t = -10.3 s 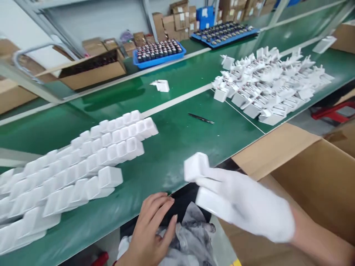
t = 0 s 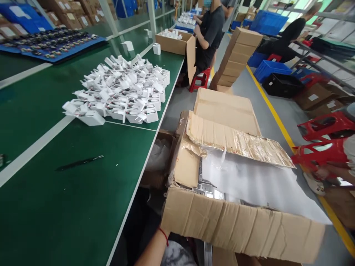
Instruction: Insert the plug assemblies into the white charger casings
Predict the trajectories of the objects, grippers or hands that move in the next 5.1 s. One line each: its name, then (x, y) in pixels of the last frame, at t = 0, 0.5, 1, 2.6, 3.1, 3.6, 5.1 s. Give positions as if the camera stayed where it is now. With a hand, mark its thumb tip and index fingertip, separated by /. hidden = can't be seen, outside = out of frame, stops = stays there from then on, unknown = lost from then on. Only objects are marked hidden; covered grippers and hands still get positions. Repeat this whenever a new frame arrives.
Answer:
large cardboard box: hidden (241, 198) (232, 189) (232, 189) (232, 189) (232, 197) (227, 173)
white foam sheet: hidden (257, 214) hidden (186, 128) (195, 137) (193, 150) (143, 75)
white charger casing: hidden (157, 213) (200, 218) hidden hidden hidden (137, 183)

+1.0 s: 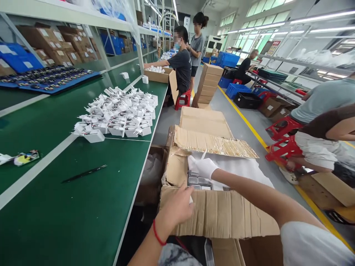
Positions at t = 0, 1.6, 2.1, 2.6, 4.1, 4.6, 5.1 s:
large cardboard box: (219, 188) (219, 188) (219, 188) (213, 183) (206, 163) (205, 166) (206, 168)
white foam sheet: hidden (170, 125) (178, 135) (174, 132) (150, 104) (150, 104) hidden
white charger casing: (190, 199) hidden hidden hidden (139, 177) (145, 190) (155, 202)
left hand: (192, 204)/(193, 188) (160, 167)/(163, 144) (158, 184)/(160, 182) (151, 172)/(153, 154) (139, 175)/(136, 165) (152, 184)/(153, 178) (165, 190)/(157, 188)

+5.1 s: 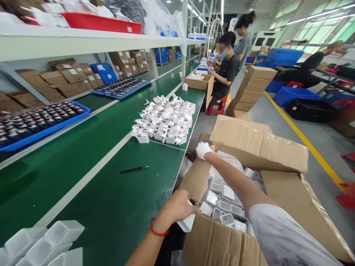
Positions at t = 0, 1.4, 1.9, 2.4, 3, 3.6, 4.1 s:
large cardboard box: (247, 199) (187, 161) stops
white charger casing: (187, 220) hidden hidden hidden outside outside outside
white charger with plug assembly: (143, 137) (144, 139) (99, 147) (97, 142) stops
right hand: (199, 152)/(199, 151) (140, 140)/(142, 139) (79, 154)/(88, 151) (49, 185)/(52, 171) outside outside outside

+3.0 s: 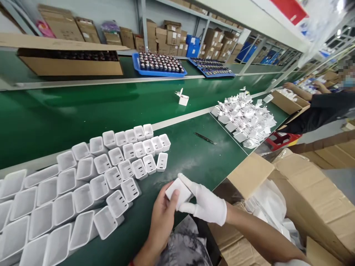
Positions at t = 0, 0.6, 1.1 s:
white charger casing: (179, 192) (175, 186) (180, 174)
left hand: (175, 188)/(171, 181) (168, 184)/(174, 179) (168, 188)/(165, 182)
right hand: (183, 210)/(179, 174) (173, 200)/(172, 166) (180, 180)/(178, 158)

